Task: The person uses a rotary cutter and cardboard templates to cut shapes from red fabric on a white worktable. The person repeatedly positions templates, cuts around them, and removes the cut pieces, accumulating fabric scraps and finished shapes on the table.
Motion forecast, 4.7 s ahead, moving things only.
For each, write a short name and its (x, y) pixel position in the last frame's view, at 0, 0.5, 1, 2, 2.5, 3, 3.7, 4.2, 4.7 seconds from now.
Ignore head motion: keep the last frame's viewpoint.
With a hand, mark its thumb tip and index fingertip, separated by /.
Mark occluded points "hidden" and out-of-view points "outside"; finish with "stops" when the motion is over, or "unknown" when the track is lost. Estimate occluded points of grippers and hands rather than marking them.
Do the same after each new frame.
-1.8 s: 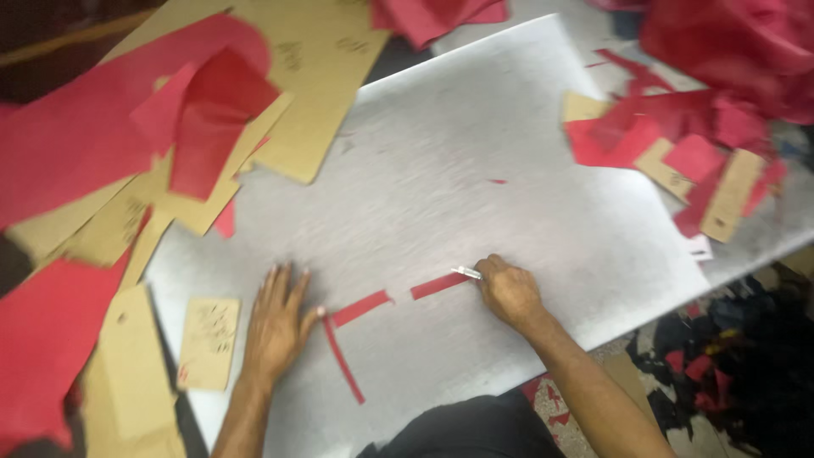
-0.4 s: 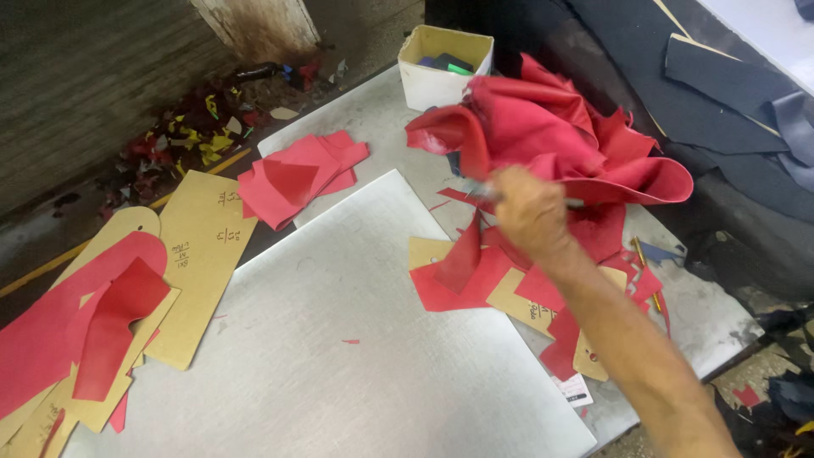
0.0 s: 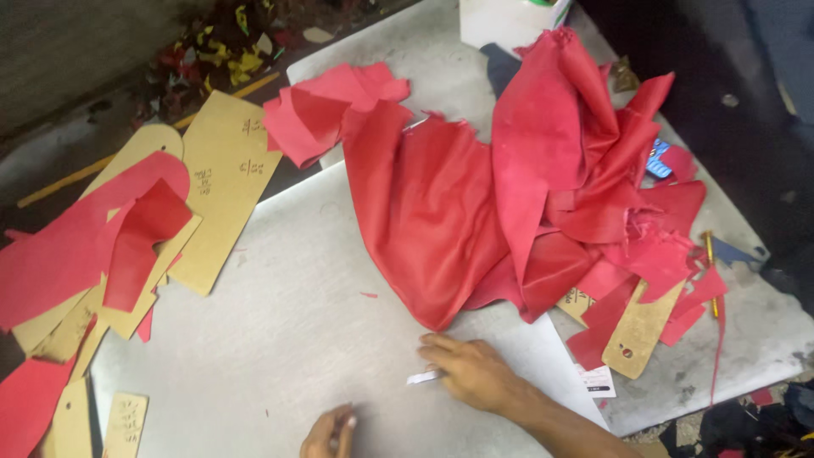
metal cutting knife: (426, 377) (612, 203) (735, 98) (509, 342) (423, 429) outside (493, 307) (623, 182) (346, 454)
large red leather hide: (439, 216) (451, 213) (520, 211) (346, 321) (348, 315) (294, 379) outside (197, 366) (82, 429)
medium red leather piece: hidden hidden hidden hidden hidden hidden (608, 176) (636, 145) (355, 339)
left hand: (350, 402)/(345, 391) (389, 279)/(356, 262) (415, 247)/(397, 214) outside (259, 367)/(249, 351) unknown
right hand: (439, 365)/(425, 346) (588, 202)/(596, 197) (665, 89)/(670, 90) (491, 347)/(489, 326) (473, 210)/(488, 208) outside (505, 318)/(498, 282) (631, 191)/(637, 182) (347, 452)/(343, 444)

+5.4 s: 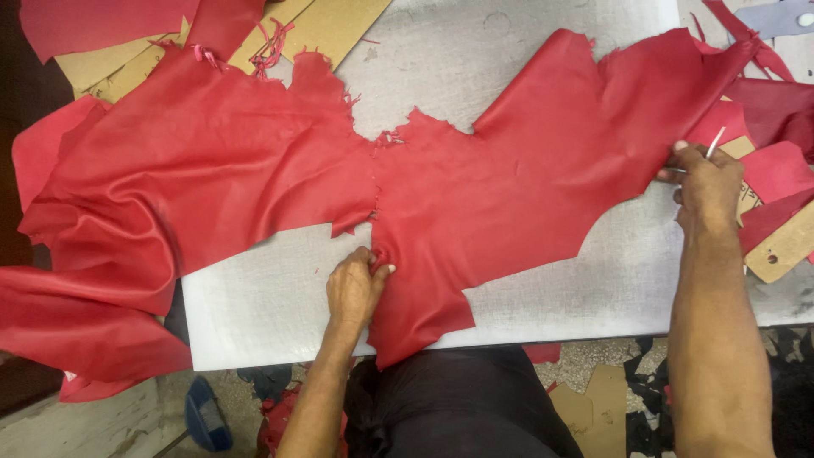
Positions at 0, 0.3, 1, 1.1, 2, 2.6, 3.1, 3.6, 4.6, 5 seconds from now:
metal cutting knife: (712, 146) (693, 159) (666, 216) (661, 226) (623, 279) (607, 295) (713, 192) (662, 241) (558, 340) (599, 312)
medium red leather piece: (534, 184) (537, 172) (370, 176) (405, 203) (436, 227) (422, 235) stops
rectangular cardboard template: (743, 184) (743, 184) (743, 184) (743, 184) (743, 184) (743, 184) (714, 168) (804, 133) (563, 246) (570, 232)
left hand: (390, 266)/(372, 260) (387, 225)/(374, 218) (163, 310)/(155, 301) (223, 330)/(212, 322) (311, 306)/(279, 287) (602, 286)/(607, 228) (562, 272)/(557, 214) (448, 216)/(422, 176) (565, 284)/(556, 217) (565, 274)/(554, 206)
right hand: (679, 142)/(677, 145) (692, 127)/(692, 125) (591, 190)/(600, 172) (622, 242)/(632, 225) (600, 296)/(608, 277) (593, 298)/(594, 297) (703, 214)/(723, 187) (741, 168)/(769, 139) (567, 336)/(562, 303) (624, 312)/(634, 291)

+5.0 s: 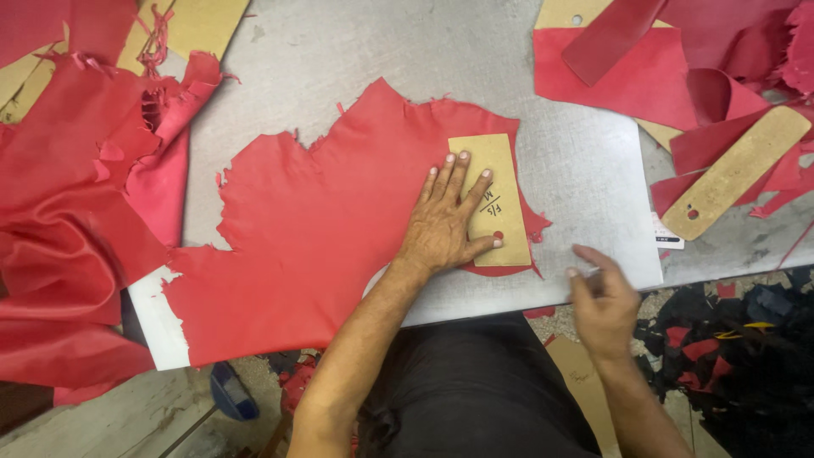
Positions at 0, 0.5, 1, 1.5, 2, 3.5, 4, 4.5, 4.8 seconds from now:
metal cutting knife: (542, 277) (595, 233) (492, 145) (571, 148) (527, 164) (593, 217) (507, 217) (470, 238) (593, 220)
rectangular cardboard template: (491, 200) (491, 203) (491, 203) (488, 201) (489, 202) (476, 206) (460, 207) (453, 206) (484, 203)
small jagged red trimming: hidden hidden hidden hidden hidden (575, 218) (614, 216) stops
left hand: (503, 241)/(486, 170) (504, 248)/(491, 177) (514, 264)/(501, 179) (510, 263)/(504, 178) (505, 256)/(507, 167) (486, 253)/(476, 177) (467, 255)/(458, 180) (467, 255)/(456, 181) (491, 253)/(481, 175)
right hand: (570, 274)/(580, 251) (595, 250)/(601, 217) (505, 166)/(488, 140) (581, 160)/(564, 143) (529, 178)/(529, 159) (585, 223)/(596, 227) (507, 223)/(520, 214) (485, 230)/(495, 212) (581, 216)/(597, 202)

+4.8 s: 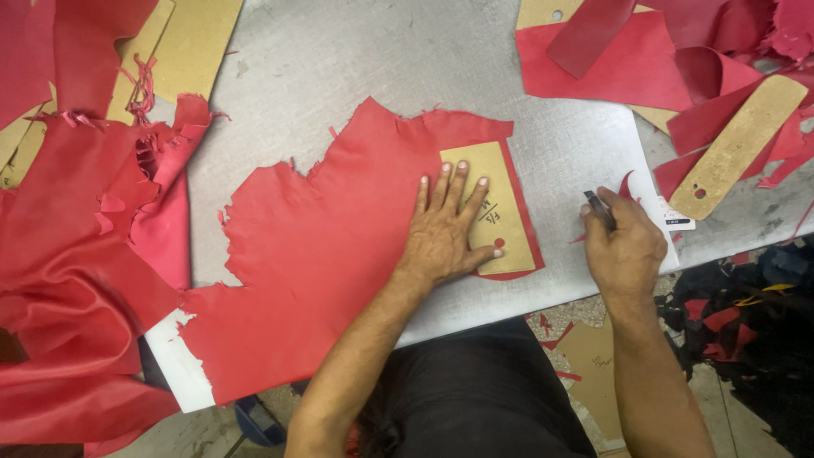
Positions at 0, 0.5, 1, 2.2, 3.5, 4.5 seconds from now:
metal cutting knife: (599, 210) (503, 301) (510, 302) (473, 187) (588, 262) (583, 262)
rectangular cardboard template: (488, 209) (496, 207) (499, 207) (512, 192) (514, 205) outside
left hand: (501, 256)/(480, 179) (514, 255)/(490, 179) (515, 249)/(492, 177) (492, 194)/(504, 169) (514, 238)/(504, 178) (444, 148)/(443, 120)
right hand: (586, 208)/(600, 192) (514, 304)/(511, 273) (517, 298)/(518, 270) (473, 223)/(481, 196) (616, 289)/(587, 259) (579, 272)/(594, 253)

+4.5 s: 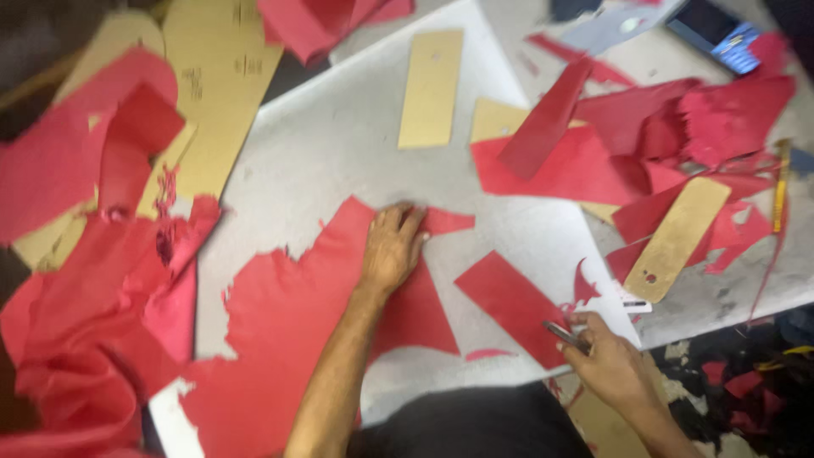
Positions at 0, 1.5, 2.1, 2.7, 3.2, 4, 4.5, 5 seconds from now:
metal cutting knife: (566, 336) hidden hidden outside (732, 311) (723, 302) (491, 311) (496, 276)
red leather rectangle: (515, 305) (393, 88) stops
ragged red leather scrap: (722, 117) outside outside (618, 34) stops
dark red leather scrap: (630, 117) (693, 95) (787, 47) (768, 64) (745, 77) (745, 77) hidden hidden
left hand: (423, 233)/(421, 210) (381, 253)/(369, 229) (382, 256)/(370, 231) (383, 255)/(371, 230) (394, 250)/(373, 220) (358, 320)/(329, 283) (296, 320)/(259, 298) (294, 328)/(256, 305)
right hand: (561, 347)/(576, 327) outside outside outside (740, 323)/(741, 322) (704, 312)/(710, 305) (492, 317)/(498, 276) (500, 301)/(496, 270)

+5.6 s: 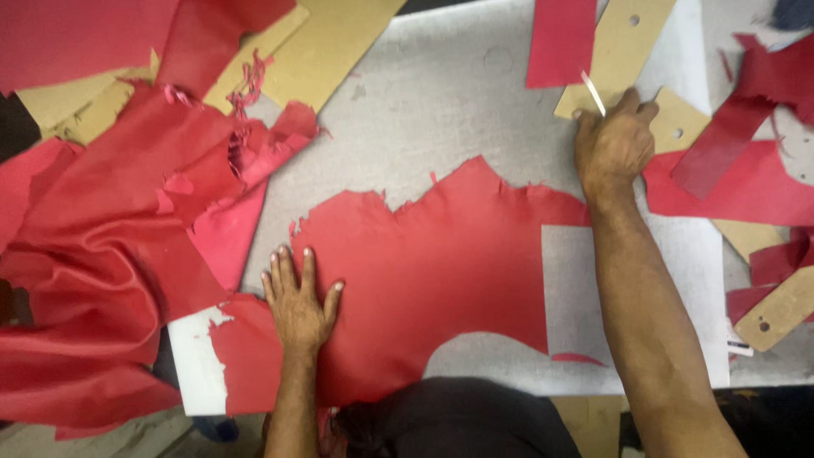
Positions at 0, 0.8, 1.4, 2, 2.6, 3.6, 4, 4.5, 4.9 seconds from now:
metal cutting knife: (595, 97) (598, 311) (575, 295) (586, 249) (525, 212) (546, 213) (534, 379) (494, 219) (488, 221)
rectangular cardboard template: (613, 57) (539, 289) (493, 266) (507, 266) (508, 268) (508, 266) (511, 265) (512, 227) (509, 232)
left hand: (340, 284)/(305, 251) (339, 281)/(313, 254) (491, 309)/(499, 230) (510, 319)/(512, 237) (513, 319)/(521, 239) (502, 317)/(523, 222) (503, 311)/(525, 224) (519, 250)/(536, 219) (519, 243)/(532, 211)
right hand: (581, 113)/(629, 94) (569, 325)/(569, 310) (557, 303)/(565, 285) (589, 268)/(589, 247) (522, 222)/(504, 206) (545, 225)/(551, 206) (531, 380)/(538, 361) (489, 240)/(502, 220) (487, 232)/(497, 211)

